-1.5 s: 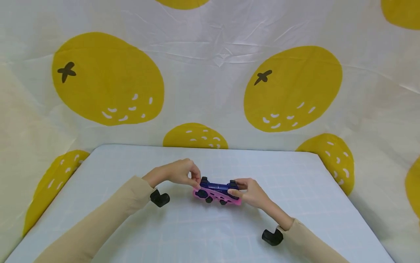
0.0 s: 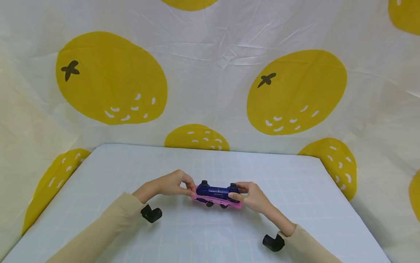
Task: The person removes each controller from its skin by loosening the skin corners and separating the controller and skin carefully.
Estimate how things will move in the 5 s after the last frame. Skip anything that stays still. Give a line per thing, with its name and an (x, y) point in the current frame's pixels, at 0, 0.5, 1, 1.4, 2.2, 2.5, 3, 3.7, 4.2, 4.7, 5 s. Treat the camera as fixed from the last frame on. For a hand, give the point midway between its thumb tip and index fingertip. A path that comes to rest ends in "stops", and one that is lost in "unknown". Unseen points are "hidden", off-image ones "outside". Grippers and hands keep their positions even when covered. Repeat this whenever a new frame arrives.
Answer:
dark blue game controller: hidden (217, 193) (217, 192) (217, 192) (217, 192) (217, 192) (218, 189) (218, 188) (217, 187) stops
left hand: (194, 199) (192, 201) (192, 201) (192, 204) (191, 205) (193, 204) (193, 198) (205, 185) (205, 185) stops

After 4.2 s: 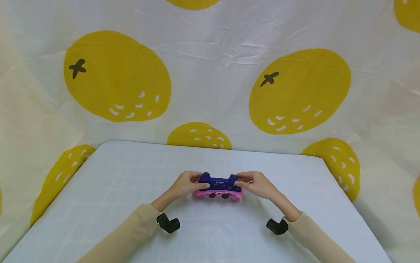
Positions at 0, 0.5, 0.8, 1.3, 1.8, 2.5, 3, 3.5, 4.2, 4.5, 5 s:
right hand: (236, 182) (241, 186) (241, 191) (236, 192) (234, 190) (235, 190) (234, 189) (235, 192) (236, 196) (235, 198) (229, 198)

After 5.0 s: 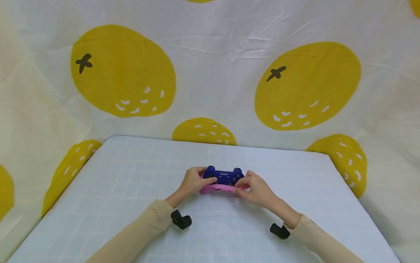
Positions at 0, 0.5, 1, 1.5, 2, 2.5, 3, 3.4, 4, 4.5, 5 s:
pink silicone controller skin: (222, 188) (222, 188) (221, 188) (221, 187) (220, 187) (219, 189) (217, 189) (212, 188) stops
right hand: (234, 193) (232, 193) (231, 192) (232, 189) (230, 189) (228, 192) (224, 191) (219, 192) stops

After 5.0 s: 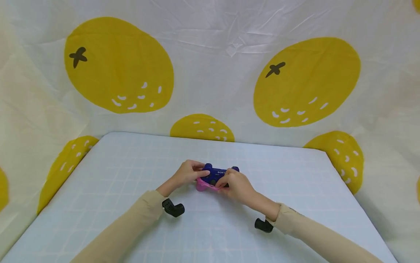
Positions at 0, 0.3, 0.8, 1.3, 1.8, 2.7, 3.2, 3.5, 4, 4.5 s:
pink silicone controller skin: (210, 187) (209, 189) (213, 188) (220, 189) (220, 190) (220, 194) stops
left hand: (207, 170) (207, 171) (207, 171) (206, 171) (204, 174) (198, 184) stops
right hand: (218, 192) (214, 194) (221, 189) (244, 183) (243, 185) (242, 190) stops

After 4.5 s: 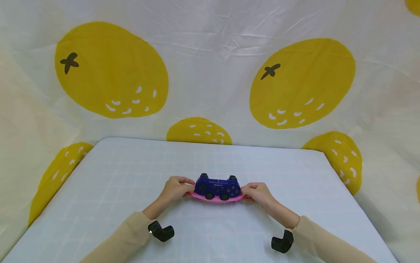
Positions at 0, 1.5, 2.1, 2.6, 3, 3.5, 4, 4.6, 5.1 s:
dark blue game controller: (217, 188) (218, 189) (218, 188) (218, 182) (216, 180) stops
pink silicone controller skin: (217, 200) (217, 202) (217, 201) (218, 197) (216, 193) stops

